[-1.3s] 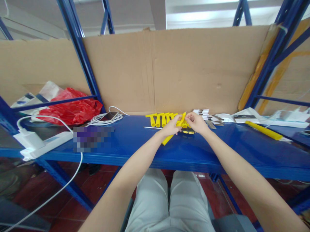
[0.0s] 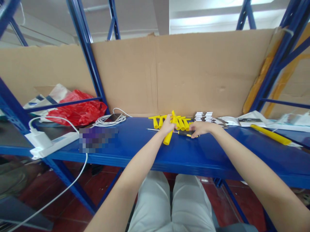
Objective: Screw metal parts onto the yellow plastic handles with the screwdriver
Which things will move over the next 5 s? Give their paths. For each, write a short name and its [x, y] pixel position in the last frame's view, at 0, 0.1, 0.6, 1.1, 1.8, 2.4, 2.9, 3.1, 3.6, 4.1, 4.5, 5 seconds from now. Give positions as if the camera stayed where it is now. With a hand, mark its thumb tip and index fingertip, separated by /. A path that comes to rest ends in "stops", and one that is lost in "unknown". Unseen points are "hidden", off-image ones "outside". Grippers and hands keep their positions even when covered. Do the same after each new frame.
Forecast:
black and yellow screwdriver: [183, 133] [183, 133] [193, 117] [212, 115] [219, 114] [218, 113] [216, 110] [213, 110] [211, 111] [209, 113] stops
left hand: [175, 126]/[175, 117] [175, 126]/[175, 116] [175, 124]/[173, 114] [175, 127]/[174, 117] [176, 125]/[173, 117] [178, 123]/[174, 116] [174, 123]/[171, 115] [171, 124]/[169, 115] [168, 124]/[167, 115] stops
right hand: [191, 138]/[193, 134] [192, 137]/[191, 132] [196, 111]/[202, 115] [225, 106]/[228, 110] [234, 109]/[237, 111] [234, 109]/[237, 111] [229, 107]/[230, 109] [228, 105]/[226, 109] [223, 102]/[224, 110] [223, 104]/[223, 111] [224, 104]/[225, 112] [221, 106]/[223, 113]

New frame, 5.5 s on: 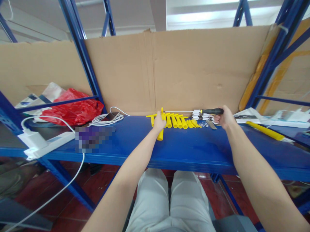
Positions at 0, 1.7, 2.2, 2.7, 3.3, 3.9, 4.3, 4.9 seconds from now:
black and yellow screwdriver: [205, 111] [205, 109] [206, 109] [206, 109] [206, 109] [209, 111] [198, 119] [182, 129]
yellow plastic scraper handle: [161, 126] [161, 126] [161, 126] [161, 126] [161, 126] [161, 127] [162, 127] [168, 129]
left hand: [163, 122]/[163, 112] [163, 122]/[163, 113] [163, 123]/[163, 113] [163, 123]/[163, 113] [163, 122]/[163, 113] [164, 124]/[164, 114] [165, 122]/[165, 112] [172, 124]/[174, 114]
right hand: [216, 104]/[219, 110] [218, 100]/[220, 108] [218, 101]/[219, 107] [218, 101]/[219, 108] [219, 98]/[218, 108] [223, 101]/[224, 109] unknown

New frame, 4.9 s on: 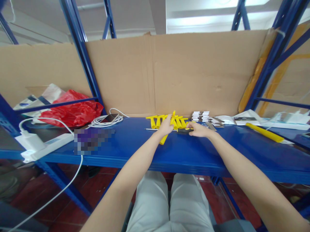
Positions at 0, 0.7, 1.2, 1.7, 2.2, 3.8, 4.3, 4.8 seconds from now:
yellow plastic scraper handle: [168, 130] [174, 132] [172, 131] [191, 125] hidden [170, 126] stops
left hand: [171, 126]/[174, 115] [179, 128]/[184, 117] [179, 126]/[178, 115] [196, 121]/[196, 116] unknown
right hand: [190, 133]/[186, 129] [184, 120]/[185, 121] [203, 122]/[201, 124] [209, 122]/[208, 124] [214, 115]/[213, 115] unknown

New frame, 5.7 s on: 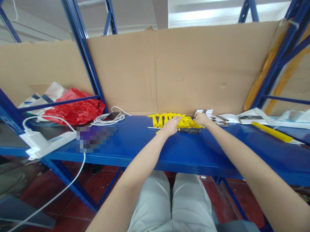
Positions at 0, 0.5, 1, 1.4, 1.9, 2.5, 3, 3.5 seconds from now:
yellow plastic scraper handle: [170, 126] [173, 122] [177, 111] [151, 119] stops
yellow plastic scraper handle: [272, 132] [272, 132] [272, 132] [272, 132] [266, 132] [261, 131] [239, 89] [187, 118]
black and white packaging card: [297, 142] [297, 142] [297, 142] [297, 142] [297, 142] [297, 142] [246, 75] [181, 113]
left hand: [173, 125]/[182, 117] [177, 125]/[181, 112] [175, 117]/[178, 108] [153, 120]/[152, 115] [154, 122]/[154, 120] [154, 120]/[154, 119] [161, 110]/[159, 104] [174, 109]/[171, 104]
right hand: [194, 119]/[191, 119] [185, 113]/[184, 112] [204, 100]/[200, 104] [201, 108]/[201, 108] [234, 118]/[234, 117] [250, 130]/[261, 129] [232, 100]/[238, 96] [187, 122]/[186, 119]

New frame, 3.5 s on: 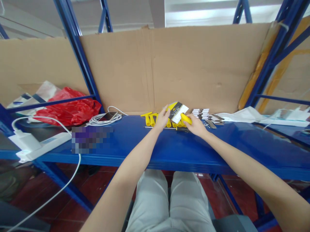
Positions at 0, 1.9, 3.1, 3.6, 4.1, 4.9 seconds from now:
black and yellow screwdriver: [181, 129] [181, 129] [181, 129] [190, 120] [209, 112] [209, 111]
yellow plastic scraper handle: [183, 117] [161, 122] stops
left hand: [171, 108]/[168, 103] [164, 112]/[161, 109] [168, 114]/[170, 115] [166, 114]/[169, 115] [164, 114]/[167, 115] [164, 114]/[166, 114]

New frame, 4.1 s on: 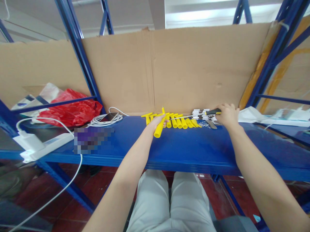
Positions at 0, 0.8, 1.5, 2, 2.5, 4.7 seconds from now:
right hand: [217, 113]/[213, 110] [215, 113]/[213, 110] [215, 113]/[213, 110] [215, 113]/[213, 110] [217, 114]/[213, 111] [225, 104]/[224, 106]

